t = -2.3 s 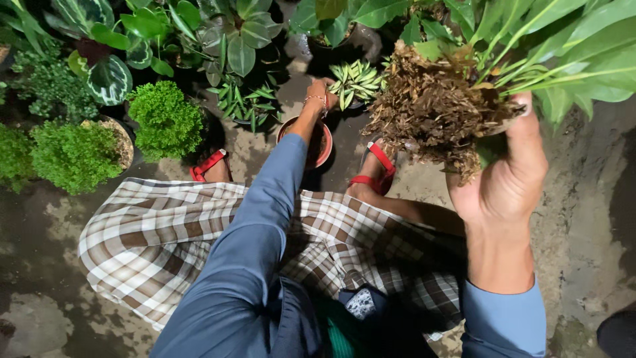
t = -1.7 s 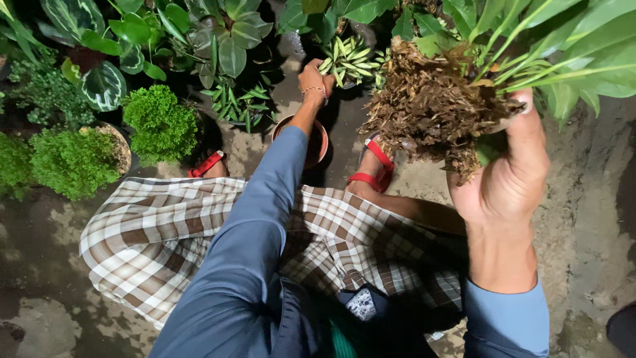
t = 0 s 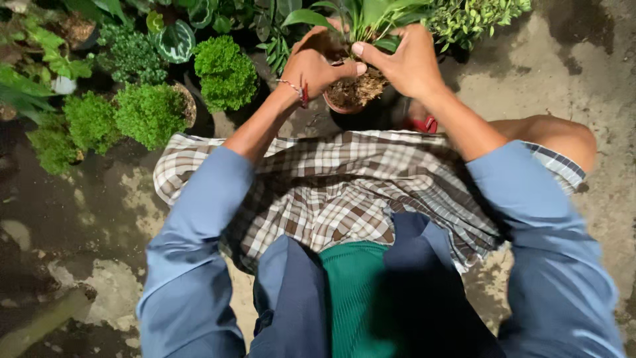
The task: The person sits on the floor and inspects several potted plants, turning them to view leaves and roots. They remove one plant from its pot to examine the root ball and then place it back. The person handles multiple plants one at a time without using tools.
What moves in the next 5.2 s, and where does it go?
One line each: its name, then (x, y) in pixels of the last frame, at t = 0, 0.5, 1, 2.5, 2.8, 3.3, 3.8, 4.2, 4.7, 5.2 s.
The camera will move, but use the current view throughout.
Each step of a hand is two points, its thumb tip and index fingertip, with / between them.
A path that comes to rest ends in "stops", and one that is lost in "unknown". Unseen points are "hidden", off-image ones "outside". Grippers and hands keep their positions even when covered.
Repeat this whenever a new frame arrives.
long-leaved green plant with brown root ball: (360, 48) (356, 31) (332, 18) (328, 16) (321, 13) (322, 6) (321, 8) (322, 8) outside outside
left hand: (362, 72)/(342, 42) (365, 35)/(347, 37) (341, 18)/(339, 23) (319, 3)/(327, 8) (315, 8)/(322, 11) (327, 9)/(334, 16) (322, 6)/(324, 21) (310, 5)/(309, 17) (306, 1)/(298, 32) (310, 4)/(320, 21)

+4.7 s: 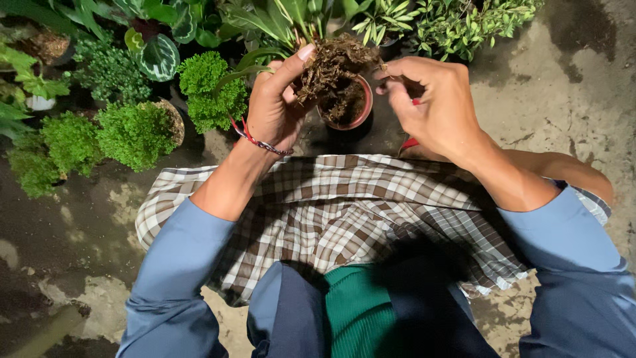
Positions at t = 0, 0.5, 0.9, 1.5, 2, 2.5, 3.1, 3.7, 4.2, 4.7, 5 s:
long-leaved green plant with brown root ball: (318, 50) (322, 50) (324, 52) (327, 55) (332, 62) (317, 49) (319, 51) (306, 45) (289, 29) (301, 41) (308, 44)
left hand: (302, 52)/(295, 81) (307, 54)/(317, 71) (312, 58)/(309, 82) (309, 58)/(315, 67) (314, 62)/(318, 55) (311, 56)/(309, 61) (335, 64)/(344, 75) (311, 48)/(310, 78) (278, 34)/(267, 66) (295, 42)/(286, 74) (311, 57)/(315, 81)
right hand: (392, 82)/(379, 76) (371, 91)/(378, 41) (373, 81)/(369, 64) (383, 85)/(386, 80) (387, 97)/(402, 96) (404, 55)/(400, 45) (369, 90)/(354, 69) (386, 69)/(382, 54) (362, 98)/(365, 78) (367, 76)/(374, 56) (367, 76)/(379, 37)

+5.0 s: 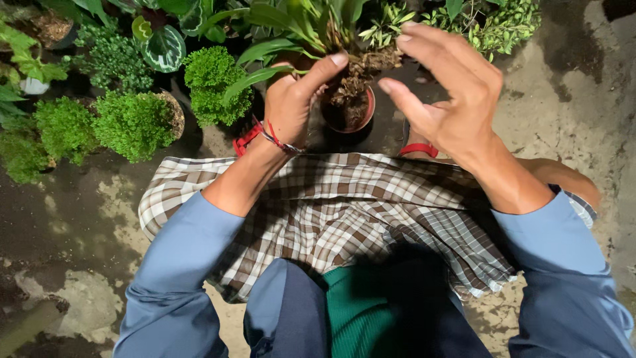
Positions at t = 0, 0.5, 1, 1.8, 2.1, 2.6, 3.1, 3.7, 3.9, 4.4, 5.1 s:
long-leaved green plant with brown root ball: (333, 48) (337, 51) (338, 56) (326, 40) (338, 43) (348, 45) (350, 44) (356, 48) (348, 42) (340, 46) (354, 43)
left hand: (335, 60)/(335, 85) (342, 68)/(352, 80) (338, 60)/(328, 83) (319, 43)/(303, 67) (329, 43)/(320, 68) (341, 43)/(366, 41) (350, 58)/(359, 57) (351, 71)/(367, 56) (342, 52)/(361, 47) (300, 37)/(321, 29) (303, 45)/(325, 35)
right hand: (389, 83)/(407, 47) (389, 81)/(392, 68) (395, 76)/(398, 61) (373, 103)/(371, 91) (400, 74)/(394, 67) (402, 80)/(414, 53) (382, 79)/(394, 57) (403, 72)/(405, 58) (406, 72)/(406, 57) (386, 100)/(387, 79) (398, 86)/(397, 55)

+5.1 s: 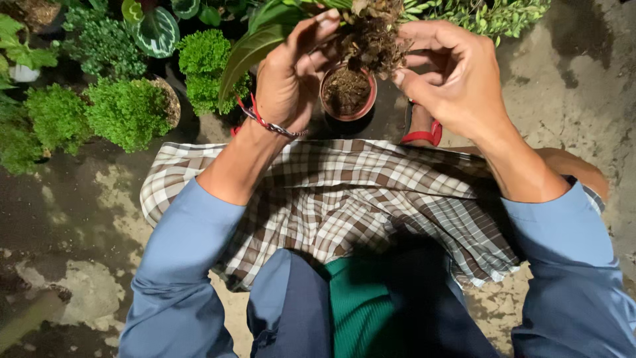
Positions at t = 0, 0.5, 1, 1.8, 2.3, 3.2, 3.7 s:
long-leaved green plant with brown root ball: (353, 25) (357, 16) (343, 12) (348, 10) (338, 6) (331, 10) outside
left hand: (299, 27)/(322, 16) (332, 24)/(331, 20) (328, 15)/(322, 28) (327, 17)/(325, 8) (314, 10)/(310, 15) (303, 26)/(312, 30) (319, 12)/(321, 21)
right hand: (400, 71)/(399, 37) (401, 53)/(399, 37) (406, 57)/(406, 44) (417, 56)/(419, 40) (392, 81)/(385, 62) (417, 68)/(411, 52) outside

